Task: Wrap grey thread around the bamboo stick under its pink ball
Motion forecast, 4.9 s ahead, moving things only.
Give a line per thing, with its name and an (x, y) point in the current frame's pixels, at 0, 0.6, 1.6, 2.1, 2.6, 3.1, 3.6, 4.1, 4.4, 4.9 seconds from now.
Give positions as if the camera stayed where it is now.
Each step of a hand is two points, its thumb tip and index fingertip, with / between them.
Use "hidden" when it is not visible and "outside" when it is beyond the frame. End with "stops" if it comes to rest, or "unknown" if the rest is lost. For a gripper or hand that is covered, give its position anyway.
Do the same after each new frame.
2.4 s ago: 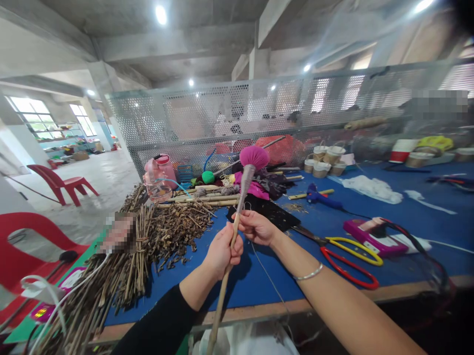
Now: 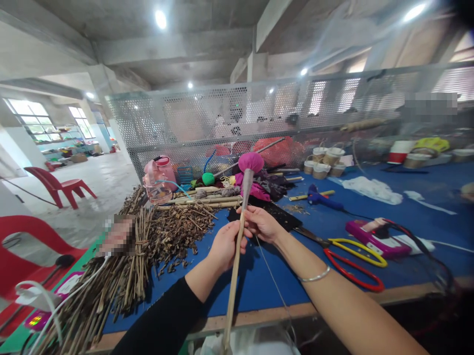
left hand: (243, 221)/(248, 227) (240, 219)/(239, 227) (244, 222)/(239, 229) (247, 223)/(242, 226) (242, 221)/(241, 226) (249, 225)/(245, 226) (247, 226)/(248, 233) (248, 238)/(247, 235) (248, 231)/(243, 231) (250, 233)/(242, 231)
right hand: (242, 212)/(237, 213) (241, 217)/(236, 214) (243, 215)/(247, 213) (241, 214)/(243, 218) (243, 209)/(248, 215) (240, 213)/(244, 216) (242, 212)/(243, 219) (239, 219)/(238, 221) (238, 217)/(240, 218) (238, 214)/(239, 216)

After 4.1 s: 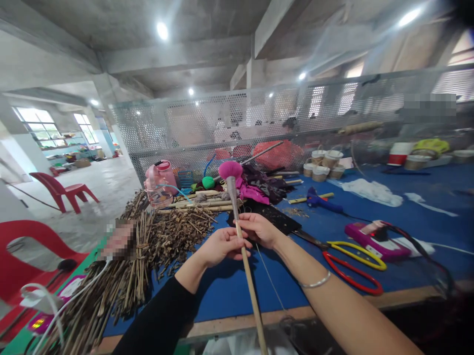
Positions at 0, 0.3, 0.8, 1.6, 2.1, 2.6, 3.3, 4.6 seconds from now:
bamboo stick with pink ball: (242, 247) (242, 248) (239, 248) (229, 246) (227, 245) (227, 246) (238, 256) (241, 266)
left hand: (245, 241)/(245, 238) (246, 234)/(241, 234) (247, 236)/(240, 234) (242, 227)/(235, 232) (237, 223)/(240, 231) (238, 256)/(234, 253) (239, 269)/(236, 273) outside
right hand: (237, 222)/(236, 225) (236, 220)/(238, 221) (236, 218)/(237, 220) (238, 219)/(235, 219) (235, 225)/(234, 224) (237, 223)/(238, 223) (246, 229)/(246, 225) (254, 218)/(254, 215)

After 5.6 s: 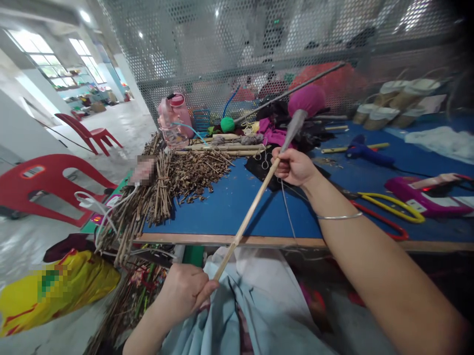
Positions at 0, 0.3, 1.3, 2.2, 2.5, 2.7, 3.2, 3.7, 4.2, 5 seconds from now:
bamboo stick with pink ball: (260, 194) (263, 191) (259, 194) (271, 185) (273, 181) (272, 196) (270, 186) (276, 191) (266, 191) (263, 175)
grey thread: (287, 209) (290, 209) (292, 204) (292, 204) (294, 205) (292, 209) (294, 204) (296, 204) (291, 207) (298, 204)
left hand: (211, 281)/(197, 298) (202, 269)/(188, 291) (176, 284)/(166, 295) (225, 280)/(207, 296) (230, 288)/(208, 305) (193, 244)/(173, 275) (193, 276)/(195, 266) (228, 293)/(232, 294) (211, 229)/(214, 227) (285, 157)/(272, 164)
right hand: (279, 159)/(281, 157) (284, 157)/(286, 156) (291, 151)/(293, 150) (288, 153)/(290, 150) (288, 152)/(289, 149) (286, 155)/(288, 151) (294, 148)/(295, 147) (297, 149)/(300, 148) (285, 155)/(286, 152) (281, 148)/(273, 150)

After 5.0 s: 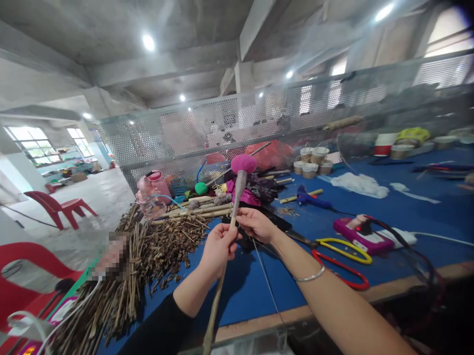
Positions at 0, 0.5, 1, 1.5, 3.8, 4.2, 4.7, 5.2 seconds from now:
bamboo stick with pink ball: (228, 245) (225, 253) (227, 262) (221, 271) (196, 282) (215, 254) (220, 266) (216, 250)
grey thread: (264, 271) (258, 274) (260, 278) (259, 279) (238, 284) (247, 273) (252, 272) (246, 270)
left hand: (240, 227)/(234, 231) (232, 232)/(230, 240) (235, 236)/(234, 243) (233, 236)/(231, 241) (202, 221)/(206, 226) (213, 196)/(217, 203) (217, 192)/(223, 195) (205, 193)/(211, 195)
right hand: (236, 218)/(234, 218) (227, 228)/(229, 229) (225, 229)/(230, 232) (226, 227)/(231, 231) outside outside outside outside

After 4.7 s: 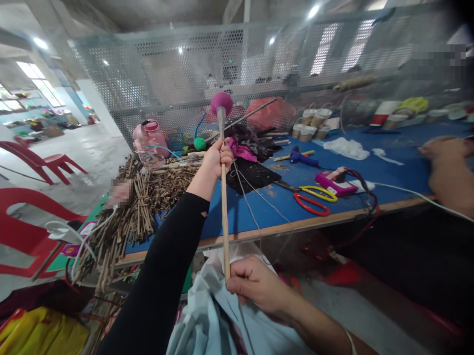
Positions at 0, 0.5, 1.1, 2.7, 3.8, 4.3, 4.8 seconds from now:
bamboo stick with pink ball: (224, 192) (218, 188) (223, 190) (212, 195) (209, 189) (203, 185) (198, 181)
grey thread: (247, 202) (242, 201) (242, 202) (242, 209) (240, 209) (238, 206) (229, 199)
left hand: (222, 138)/(228, 139) (210, 138)/(217, 138) (213, 139)/(221, 139) (223, 172)/(226, 179) (212, 174)/(218, 179) (205, 173)/(211, 176) (199, 171)/(205, 174)
right hand: (223, 284)/(238, 296) (272, 265)/(272, 280) (238, 291)/(250, 307) (274, 240)/(267, 238) unknown

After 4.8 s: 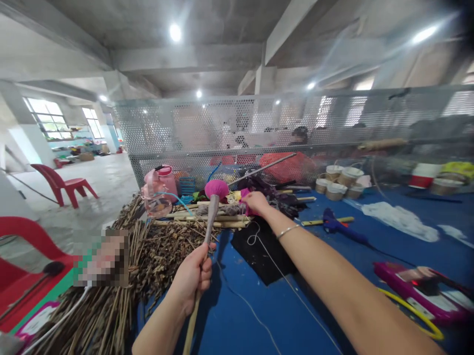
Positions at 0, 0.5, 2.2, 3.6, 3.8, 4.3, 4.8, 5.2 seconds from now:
bamboo stick with pink ball: (204, 258) (204, 261) (206, 265) (206, 305) (224, 305) (221, 275) (224, 290) (236, 285)
grey thread: (248, 304) (274, 266) (274, 262) (290, 329) (285, 350) (270, 332) (272, 334) (272, 338)
left hand: (207, 243)/(215, 246) (208, 242)/(215, 247) (211, 244)/(218, 250) (224, 254)/(231, 260) (247, 253)/(252, 261) (236, 239)/(236, 252) (242, 252)/(233, 255) (243, 251)/(248, 262)
right hand: (241, 200)/(243, 205) (245, 168)/(246, 172) (246, 193)/(248, 198) outside (312, 314)/(316, 327) (237, 261)/(233, 248) (239, 247)/(243, 252) (243, 250)/(236, 247)

